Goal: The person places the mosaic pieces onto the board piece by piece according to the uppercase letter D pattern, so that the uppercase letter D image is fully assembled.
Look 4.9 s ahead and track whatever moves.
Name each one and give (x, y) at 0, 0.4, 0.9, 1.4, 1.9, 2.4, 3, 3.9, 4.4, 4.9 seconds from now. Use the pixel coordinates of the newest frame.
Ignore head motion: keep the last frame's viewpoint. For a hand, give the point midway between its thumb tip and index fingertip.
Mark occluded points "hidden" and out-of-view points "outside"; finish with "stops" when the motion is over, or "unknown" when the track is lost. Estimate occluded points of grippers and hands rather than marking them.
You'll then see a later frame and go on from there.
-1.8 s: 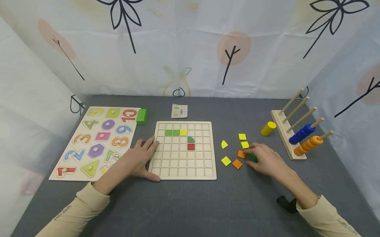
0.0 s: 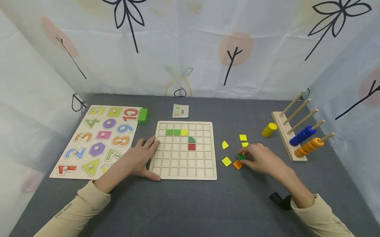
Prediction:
green quarter-circle mosaic tile: (242, 157) (230, 155) (209, 153) (194, 154) stops
right hand: (239, 161) (226, 158) (207, 156) (192, 157) (192, 157) (191, 157) (201, 148) (222, 146) (220, 149) (218, 152)

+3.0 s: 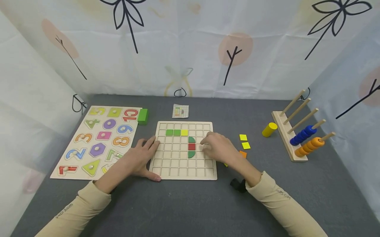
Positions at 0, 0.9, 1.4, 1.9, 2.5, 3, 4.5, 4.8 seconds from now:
yellow quarter-circle mosaic tile: (225, 145) (225, 144) (224, 148) (223, 149) (222, 149) (211, 150) (183, 161) (182, 162)
right hand: (201, 148) (222, 146) (220, 149) (218, 152) (218, 151) (206, 153) (179, 164) (180, 163)

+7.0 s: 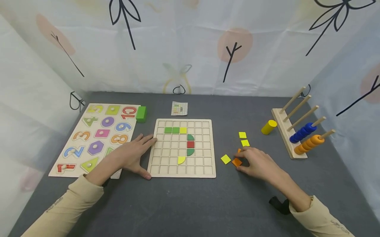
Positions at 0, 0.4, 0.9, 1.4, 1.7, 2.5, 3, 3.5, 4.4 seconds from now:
orange square mosaic tile: (237, 162) (237, 163) (236, 164) (229, 170) (220, 170) (191, 165) (178, 161) (173, 161) (173, 161)
right hand: (235, 164) (234, 167) (233, 168) (227, 172) (219, 173) (189, 168) (177, 164) (172, 165) (172, 164)

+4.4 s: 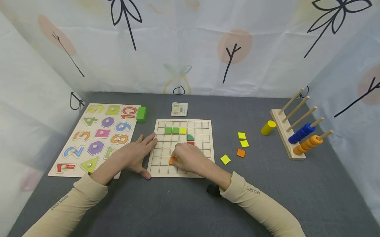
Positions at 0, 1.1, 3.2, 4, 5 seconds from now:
orange square mosaic tile: (241, 153) hidden (225, 151) (186, 152) (164, 160)
right hand: (172, 163) (215, 152) (224, 154) (185, 154) (162, 163)

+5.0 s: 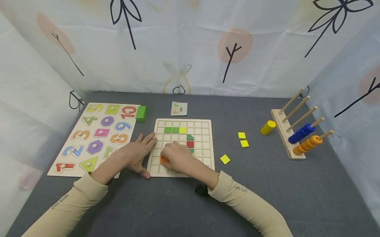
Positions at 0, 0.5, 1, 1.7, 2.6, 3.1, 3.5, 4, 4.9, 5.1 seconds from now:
yellow square mosaic tile: (225, 159) (225, 159) (225, 159) (225, 159) (225, 159) (224, 160) (224, 161) (222, 158) (204, 154) (196, 153)
right hand: (162, 162) (163, 163) (161, 163) (184, 158) (219, 162) (222, 163) (222, 162) (220, 160) (202, 155) (195, 155)

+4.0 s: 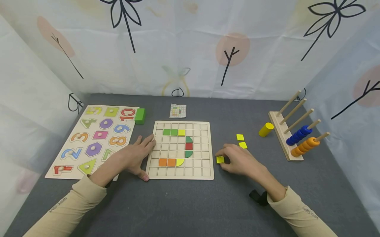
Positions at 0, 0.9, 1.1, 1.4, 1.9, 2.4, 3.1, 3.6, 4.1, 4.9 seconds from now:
yellow square mosaic tile: (220, 159) (202, 155) (195, 155) (184, 154) (170, 152) (164, 154) stops
right hand: (218, 161) (201, 157) (194, 156) (183, 156) (167, 154) (161, 155) (164, 155) (164, 155) (166, 151) (201, 137)

